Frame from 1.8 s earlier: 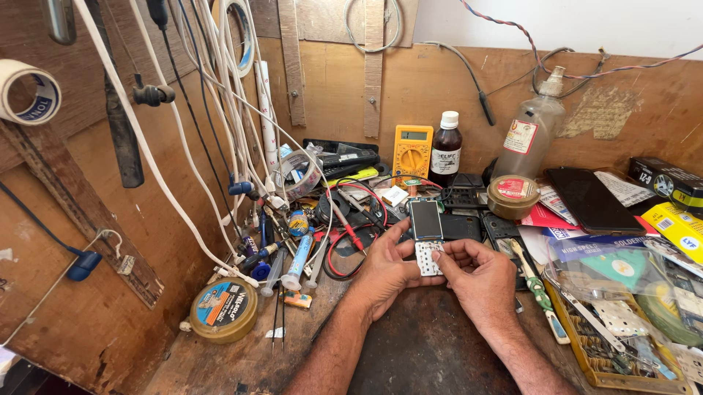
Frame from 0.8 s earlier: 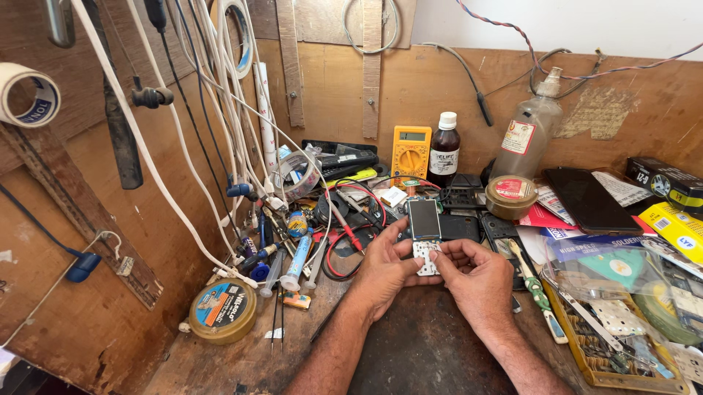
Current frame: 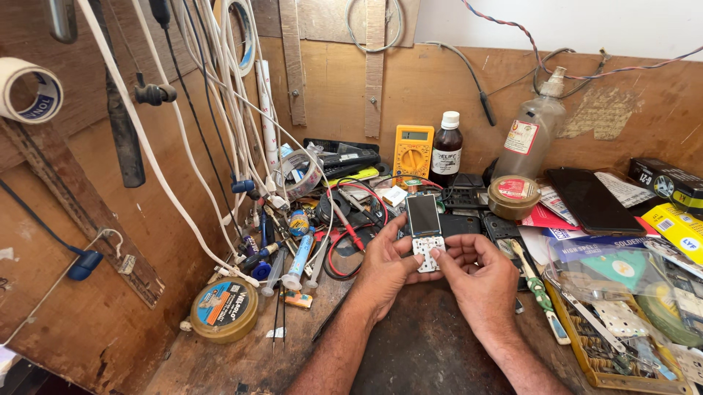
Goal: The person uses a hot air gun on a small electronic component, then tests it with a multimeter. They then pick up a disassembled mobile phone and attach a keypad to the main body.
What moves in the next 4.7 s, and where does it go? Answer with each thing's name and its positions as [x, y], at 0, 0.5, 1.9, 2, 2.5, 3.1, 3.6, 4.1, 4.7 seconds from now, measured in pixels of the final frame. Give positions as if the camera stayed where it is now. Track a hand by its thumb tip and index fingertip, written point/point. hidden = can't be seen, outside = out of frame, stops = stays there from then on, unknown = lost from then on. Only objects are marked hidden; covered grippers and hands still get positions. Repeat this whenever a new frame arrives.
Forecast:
left hand: [426, 256]/[411, 213] [424, 259]/[413, 213] [425, 259]/[409, 214] [425, 259]/[409, 214] [425, 261]/[417, 218] [424, 262]/[420, 220] [422, 260]/[424, 226] [410, 231]/[416, 224] [408, 233]/[409, 224]
right hand: [438, 251]/[448, 244] [445, 248]/[447, 251] [441, 250]/[450, 247] [443, 249]/[448, 250] [443, 249]/[447, 251] [443, 250]/[446, 250] [443, 250]/[446, 251] [440, 251]/[447, 251] [427, 262]/[436, 259]

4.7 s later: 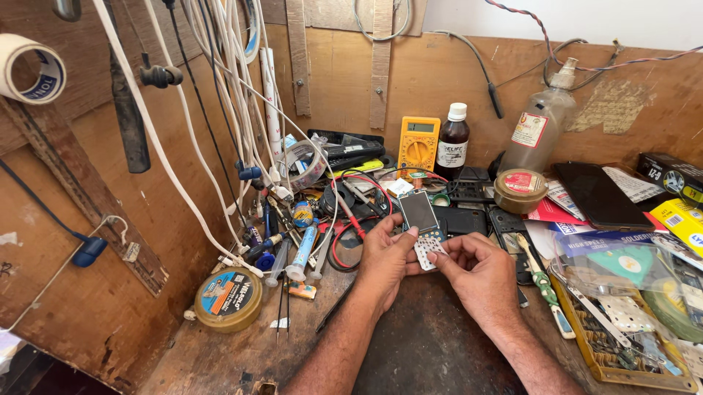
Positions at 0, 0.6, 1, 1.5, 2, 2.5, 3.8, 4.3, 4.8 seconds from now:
white keypad membrane: [429, 253] [441, 244] [431, 251] stops
left hand: [414, 228]/[415, 218] [410, 227]/[411, 217] [409, 226]/[412, 215] [408, 227]/[408, 215] [409, 227]/[408, 216] [410, 227]/[408, 215] [409, 227]/[410, 215] [421, 244]/[412, 217] [423, 246]/[417, 217]

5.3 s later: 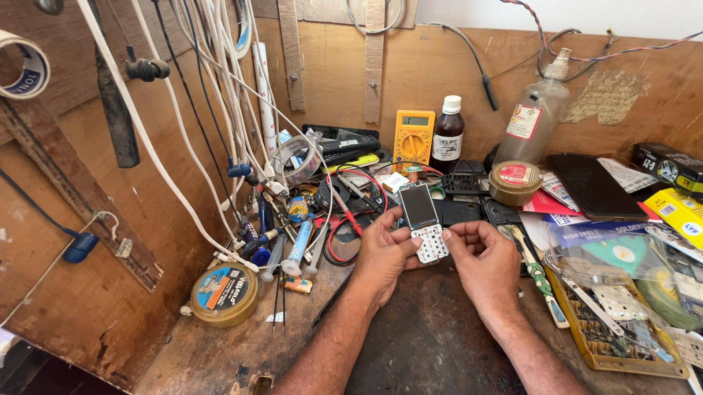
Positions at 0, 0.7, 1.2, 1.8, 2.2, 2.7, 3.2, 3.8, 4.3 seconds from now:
phone circuit board with screen: [421, 214] [426, 214] [419, 208] [434, 202] [438, 200] [431, 204] [436, 205] stops
white keypad membrane: [429, 244] [434, 245] [428, 237] [439, 230] [442, 229] [437, 232] [440, 235] stops
left hand: [420, 238]/[415, 209] [423, 239]/[420, 208] [418, 234]/[415, 203] [412, 219]/[424, 210] [433, 244]/[433, 217] [430, 231]/[432, 223] [432, 233]/[435, 224] stops
right hand: [447, 235]/[452, 235] [450, 230]/[449, 233] [444, 235]/[443, 230] [455, 232]/[451, 227] [458, 231]/[455, 225] [450, 230]/[448, 227] [459, 225]/[450, 229] stops

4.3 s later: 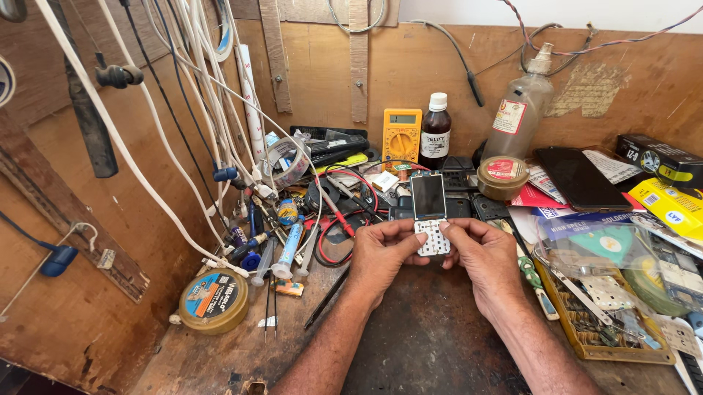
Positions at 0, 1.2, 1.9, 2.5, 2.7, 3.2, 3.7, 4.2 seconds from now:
phone circuit board with screen: [428, 206] [419, 204] [403, 213] [407, 219] stops
left hand: [423, 235]/[427, 224] [416, 230]/[419, 221] [406, 223]/[405, 215] [411, 230]/[403, 209] [412, 232]/[402, 210] [409, 231]/[398, 211] [411, 233]/[398, 215] [405, 230]/[397, 215]
right hand: [444, 228]/[439, 226] [453, 221]/[442, 220] [452, 226]/[448, 216] [425, 244]/[436, 231] [428, 243]/[437, 235] [431, 238]/[437, 233] stops

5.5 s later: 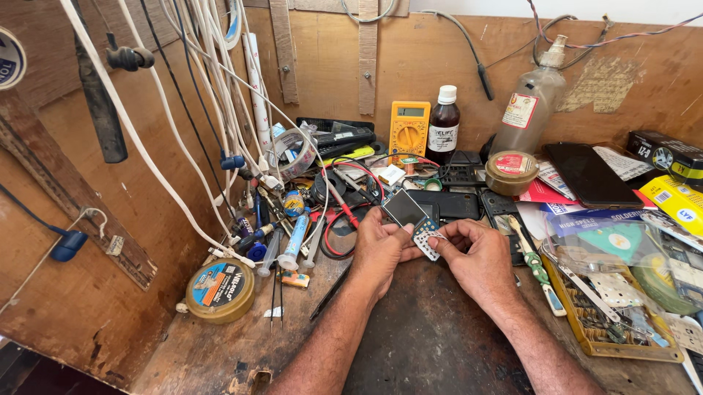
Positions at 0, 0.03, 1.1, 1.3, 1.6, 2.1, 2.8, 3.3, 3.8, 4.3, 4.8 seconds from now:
phone circuit board with screen: [410, 217] [410, 217] [411, 216] [411, 215] [416, 213] [416, 213] [416, 213] [416, 213] [416, 213] [424, 206] [422, 185]
white keypad membrane: [431, 242] [431, 243] [433, 243] [439, 237] [436, 241] [430, 244] [432, 243] [431, 244] [431, 244] [435, 233] [448, 209]
left hand: [410, 225]/[402, 210] [410, 225]/[402, 209] [411, 223]/[403, 207] [411, 222]/[406, 206] [412, 218]/[409, 203] [410, 217]/[410, 202] [410, 220]/[409, 201] [411, 221]/[409, 203] [412, 221]/[410, 202] [417, 210]/[419, 207] [416, 194]/[419, 192]
right hand: [432, 242]/[439, 240] [432, 243]/[439, 240] [434, 241]/[439, 237] [438, 238]/[441, 234] [436, 240]/[439, 236] [432, 241]/[434, 236] [428, 245]/[436, 238] [427, 246]/[436, 238] [426, 245]/[436, 239] [431, 235]/[438, 232] [444, 211]/[449, 207]

